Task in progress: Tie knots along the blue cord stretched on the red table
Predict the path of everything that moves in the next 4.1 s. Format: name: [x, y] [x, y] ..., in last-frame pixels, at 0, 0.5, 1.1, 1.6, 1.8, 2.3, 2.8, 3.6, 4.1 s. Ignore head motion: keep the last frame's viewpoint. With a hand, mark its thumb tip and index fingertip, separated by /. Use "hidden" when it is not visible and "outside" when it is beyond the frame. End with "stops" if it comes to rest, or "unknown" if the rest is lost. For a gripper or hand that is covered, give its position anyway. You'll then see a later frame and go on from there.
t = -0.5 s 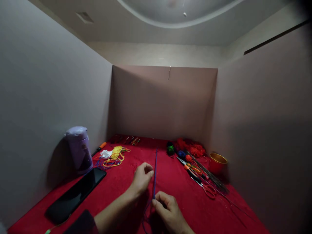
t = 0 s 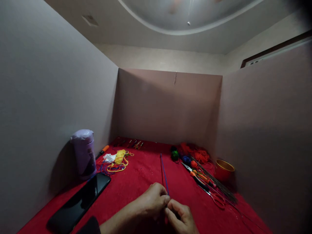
blue braided cord: [166, 181] [164, 185] [163, 187] [162, 187] [162, 187] [163, 189] stops
left hand: [168, 200]/[168, 206] [165, 208]/[164, 221] [158, 213]/[160, 220] [160, 213]/[160, 218] [159, 212]/[161, 216] [162, 215]/[162, 214] [162, 213]/[162, 215] [163, 228]/outside [163, 225]/[169, 228]
right hand: [165, 207]/[166, 219] [163, 210]/[164, 223] [162, 215]/[165, 226] [163, 214]/[166, 227] [164, 212]/[168, 225] [167, 213]/[168, 223] [168, 213]/[167, 222] [168, 215]/[170, 223] [168, 217]/[170, 221]

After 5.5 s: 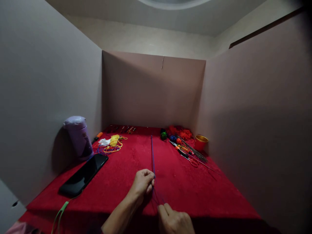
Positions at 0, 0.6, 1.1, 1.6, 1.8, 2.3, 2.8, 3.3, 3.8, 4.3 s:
left hand: [156, 173]/[153, 179] [157, 171]/[153, 178] [152, 176]/[152, 181] [154, 200]/[161, 203] [160, 201]/[165, 206] [154, 178]/[156, 182] [154, 177]/[155, 182] [158, 171]/[155, 177] [157, 174]/[153, 180] [148, 181]/[152, 186]
right hand: [163, 210]/[162, 217] [160, 173]/[158, 180] [154, 175]/[158, 180] [154, 175]/[158, 181] [156, 179]/[157, 181] [157, 179]/[158, 180] [161, 180]/[159, 184] [160, 198]/[161, 206] [155, 172]/[160, 180] [155, 177]/[160, 182]

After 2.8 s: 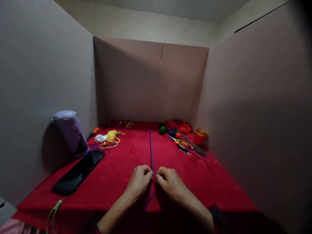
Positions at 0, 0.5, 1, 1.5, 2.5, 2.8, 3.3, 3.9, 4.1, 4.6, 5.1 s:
left hand: [152, 173]/[153, 178] [156, 167]/[152, 173] [155, 170]/[151, 176] [146, 177]/[150, 182] [151, 174]/[152, 179] [151, 174]/[152, 179] [157, 170]/[152, 175] [149, 175]/[151, 180] [147, 177]/[150, 182] [158, 190]/[161, 190] [154, 175]/[153, 180]
right hand: [158, 176]/[157, 180] [158, 195]/[158, 203] [153, 168]/[158, 176] [153, 173]/[158, 178] [156, 178]/[157, 178] [159, 178]/[158, 181] [162, 175]/[160, 182] [153, 173]/[158, 179] [153, 175]/[156, 179] [155, 178]/[155, 181] [155, 177]/[154, 179]

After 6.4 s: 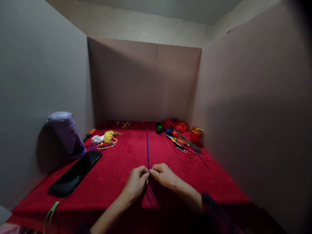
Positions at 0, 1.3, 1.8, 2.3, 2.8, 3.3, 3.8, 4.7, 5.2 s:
left hand: [151, 172]/[149, 178] [151, 174]/[152, 180] [152, 173]/[151, 179] [155, 170]/[150, 177] [149, 174]/[149, 181] [148, 195]/[154, 197] [149, 174]/[153, 177] [155, 170]/[151, 178] [150, 173]/[148, 179]
right hand: [150, 170]/[156, 177] [154, 178]/[153, 179] [158, 187]/[155, 191] [156, 171]/[153, 178] [152, 175]/[154, 180] [152, 177]/[154, 181] [153, 178]/[154, 181] [158, 186]/[159, 195] [151, 173]/[155, 179]

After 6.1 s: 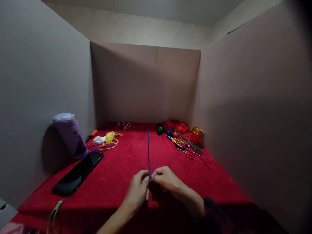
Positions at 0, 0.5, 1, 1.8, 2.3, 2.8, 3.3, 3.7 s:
left hand: [149, 176]/[152, 177] [151, 177]/[152, 183] [155, 174]/[151, 180] [146, 180]/[148, 187] [150, 191]/[155, 190] [150, 179]/[152, 186] [152, 178]/[152, 183] [155, 175]/[151, 182]
right hand: [154, 180]/[154, 183] [159, 180]/[157, 184] [160, 181]/[155, 184] [152, 179]/[154, 182] [153, 182]/[153, 185] [156, 183]/[155, 185] [157, 196]/[154, 200] [158, 172]/[155, 179]

